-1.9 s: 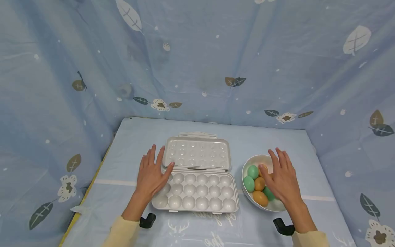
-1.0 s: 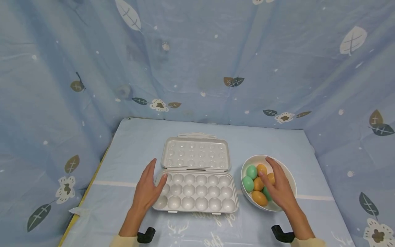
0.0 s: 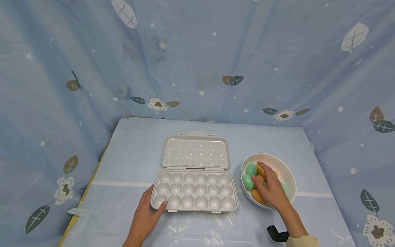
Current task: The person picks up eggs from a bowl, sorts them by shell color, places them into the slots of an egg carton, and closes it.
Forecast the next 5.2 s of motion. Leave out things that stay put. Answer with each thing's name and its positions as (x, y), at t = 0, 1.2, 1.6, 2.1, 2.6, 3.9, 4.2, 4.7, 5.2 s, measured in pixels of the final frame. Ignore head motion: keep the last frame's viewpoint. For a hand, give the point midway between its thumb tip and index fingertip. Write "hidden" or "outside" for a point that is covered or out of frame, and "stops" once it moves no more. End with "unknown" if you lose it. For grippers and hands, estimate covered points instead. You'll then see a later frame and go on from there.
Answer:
green egg: (248, 182) (248, 183) (249, 184) (251, 178) (247, 168) (197, 163) (185, 167) (170, 174) (164, 178)
left hand: (158, 193) (158, 207) stops
right hand: (253, 170) (245, 181) (246, 182) (249, 176) (244, 167) (193, 163) (181, 168) (167, 175) (159, 179)

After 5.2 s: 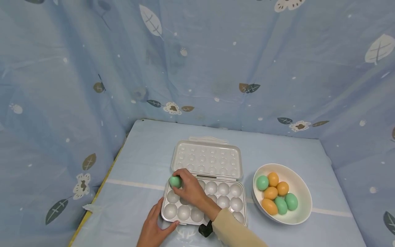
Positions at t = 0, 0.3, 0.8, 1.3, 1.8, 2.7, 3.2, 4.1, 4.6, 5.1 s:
right hand: (170, 182) (170, 185) (171, 181) (181, 170) (202, 161) (246, 159) (261, 166) (265, 178) (262, 178) (260, 178)

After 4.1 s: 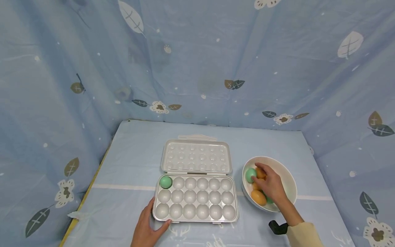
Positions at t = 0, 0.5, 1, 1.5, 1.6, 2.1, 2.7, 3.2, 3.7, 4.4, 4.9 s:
green egg: (251, 175) (252, 173) (252, 173) (255, 170) (256, 168) (251, 160) (230, 154) (212, 155) (200, 159) (183, 173) (180, 180)
right hand: (253, 171) (251, 172) (249, 172) (252, 169) (253, 168) (248, 160) (227, 154) (208, 156) (196, 160) (179, 175) (175, 182)

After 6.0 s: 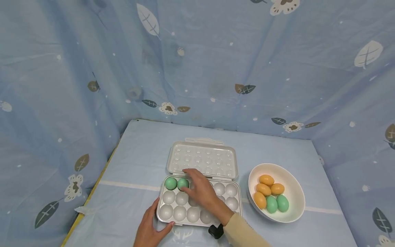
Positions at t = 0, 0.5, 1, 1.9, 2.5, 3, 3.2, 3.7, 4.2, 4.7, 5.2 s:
green egg: (272, 204) (272, 204) (272, 204) (272, 204) (272, 204) (272, 204) (272, 204) (272, 204) (271, 200) (271, 198) (273, 189)
right hand: (180, 180) (191, 172) (208, 163) (242, 164) (259, 173) (270, 182) (270, 188) (268, 198) (265, 199) (266, 197) (270, 186)

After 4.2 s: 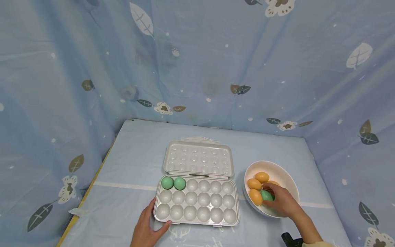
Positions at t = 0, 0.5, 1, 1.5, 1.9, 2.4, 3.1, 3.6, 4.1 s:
green egg: (267, 197) (267, 195) (269, 185) (261, 174) (246, 168) (226, 168) (204, 173) (194, 179) (192, 184)
right hand: (261, 197) (263, 195) (267, 183) (258, 174) (244, 168) (224, 169) (201, 175) (190, 180) (187, 184)

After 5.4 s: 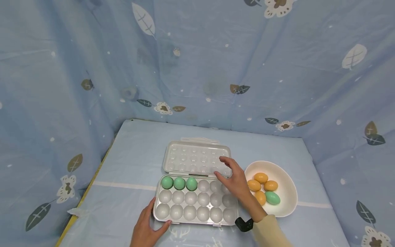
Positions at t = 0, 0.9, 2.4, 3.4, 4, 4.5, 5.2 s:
green egg: (272, 198) (272, 198) (271, 198) (266, 183) (251, 172) (232, 171) (209, 178)
right hand: (216, 166) (249, 169) (265, 198) (260, 181) (246, 170) (227, 170) (205, 177)

